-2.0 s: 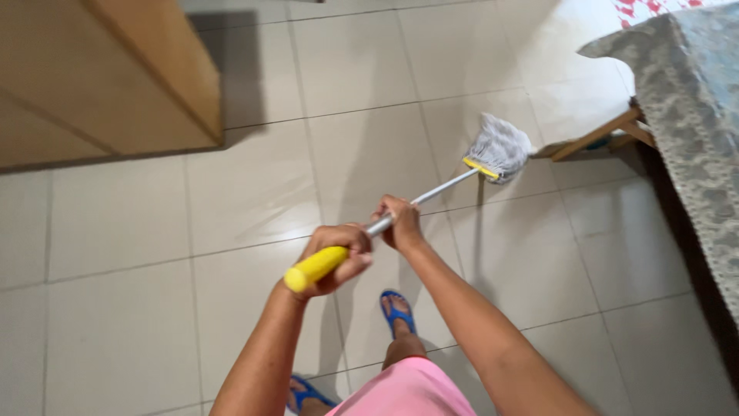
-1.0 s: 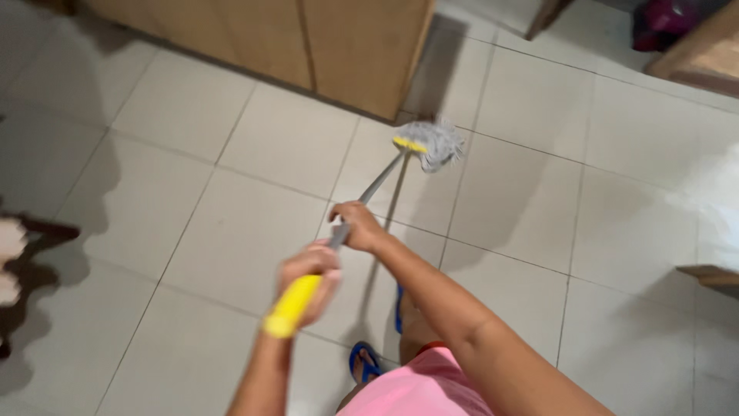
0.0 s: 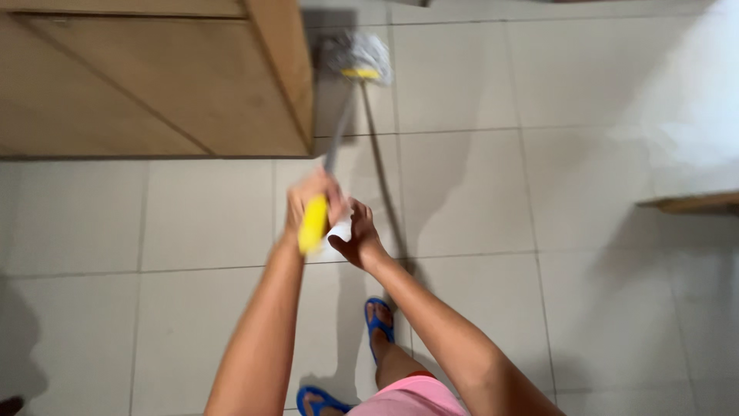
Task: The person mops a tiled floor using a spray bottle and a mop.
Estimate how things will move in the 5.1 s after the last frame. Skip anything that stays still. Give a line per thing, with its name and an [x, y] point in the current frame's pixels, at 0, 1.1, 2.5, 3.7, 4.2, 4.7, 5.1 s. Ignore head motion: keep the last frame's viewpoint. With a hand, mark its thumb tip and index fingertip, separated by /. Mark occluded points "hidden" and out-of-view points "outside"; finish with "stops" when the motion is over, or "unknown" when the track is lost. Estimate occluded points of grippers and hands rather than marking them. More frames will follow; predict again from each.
string mop with gray pole and yellow grip: [334, 150] outside [445, 301] [382, 203] [503, 178] [459, 307] [433, 407]
yellow-green spray bottle: hidden hidden hidden outside outside outside [263, 75]
left hand: [346, 195]/[332, 198] outside outside [295, 255]/[299, 241] outside unknown
right hand: [332, 241]/[352, 199] [195, 406]/[211, 397] [409, 295]/[406, 288] [354, 202]/[364, 203] [480, 159]/[485, 172] [455, 272]/[449, 285] [432, 364]/[429, 381]

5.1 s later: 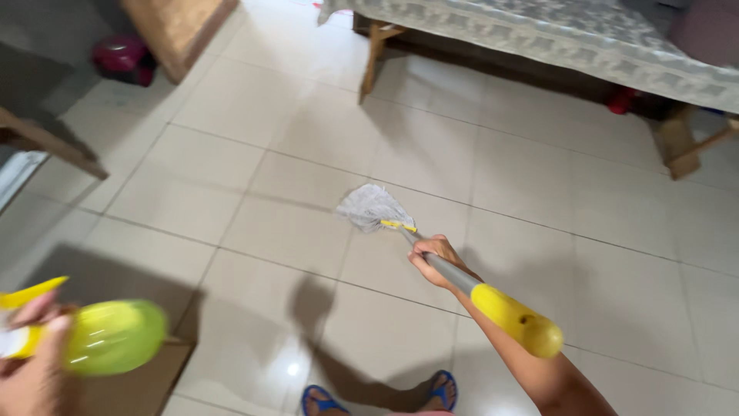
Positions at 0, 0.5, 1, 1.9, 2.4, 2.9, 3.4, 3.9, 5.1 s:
string mop with gray pole and yellow grip: [439, 265] [619, 352] [700, 333] outside outside outside outside outside outside
yellow-green spray bottle: [92, 337] [403, 293] [470, 240] [528, 199] [564, 258] [580, 301] [608, 321] [684, 329] [628, 397]
left hand: [77, 325]/[52, 313] [402, 272]/[390, 247] [480, 224]/[481, 205] [539, 174]/[532, 168] [558, 228]/[548, 224] [574, 272]/[560, 265] [604, 289]/[591, 283] [687, 295]/[674, 288] [619, 357]/[602, 349]
right hand: [409, 257]/[421, 263] [592, 329]/[601, 341] [678, 305]/[689, 324] outside outside outside outside outside outside

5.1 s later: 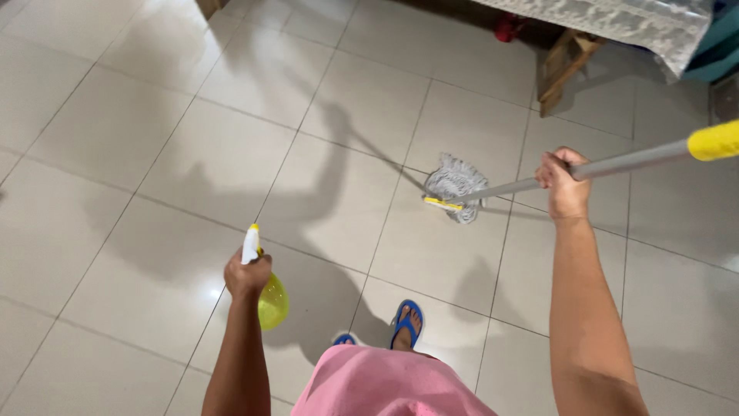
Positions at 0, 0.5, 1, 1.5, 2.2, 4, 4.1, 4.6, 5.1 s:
string mop with gray pole and yellow grip: [538, 183] [503, 206] [538, 180] [633, 127] [661, 91] [563, 119] [578, 57] [343, 14] [256, 207]
yellow-green spray bottle: [267, 294] [204, 301] [247, 273] [354, 216] [403, 151] outside stops
left hand: [264, 258]/[259, 252] [199, 269]/[193, 264] [242, 242]/[237, 239] [343, 189]/[335, 183] [401, 149]/[401, 144] [580, 52]/[578, 39] [589, 53]/[580, 41] outside [125, 298]/[143, 304]
right hand: [543, 155]/[554, 170] [512, 180]/[520, 198] [557, 150]/[564, 162] [663, 87]/[664, 104] [699, 49]/[694, 71] [516, 117]/[514, 127] [501, 101]/[502, 98] [336, 56]/[344, 61] [266, 221]/[268, 208]

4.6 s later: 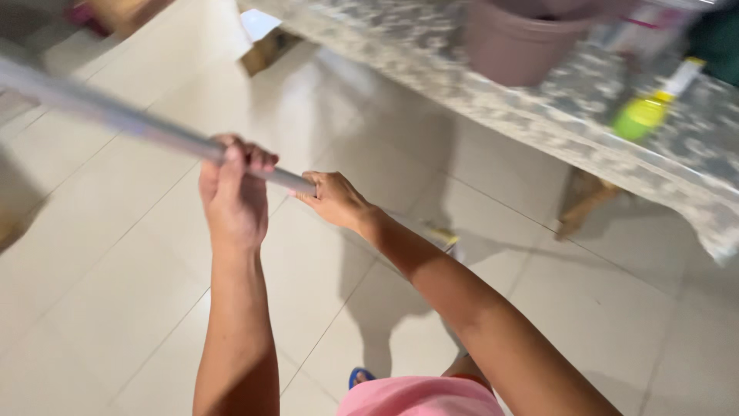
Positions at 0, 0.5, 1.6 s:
string mop with gray pole and yellow grip: [286, 180] [165, 333] [320, 33]
left hand: [241, 154]/[245, 150] outside [323, 62]/[316, 68]
right hand: [295, 196]/[307, 196] [203, 321]/[209, 308] [356, 170]/[363, 151]

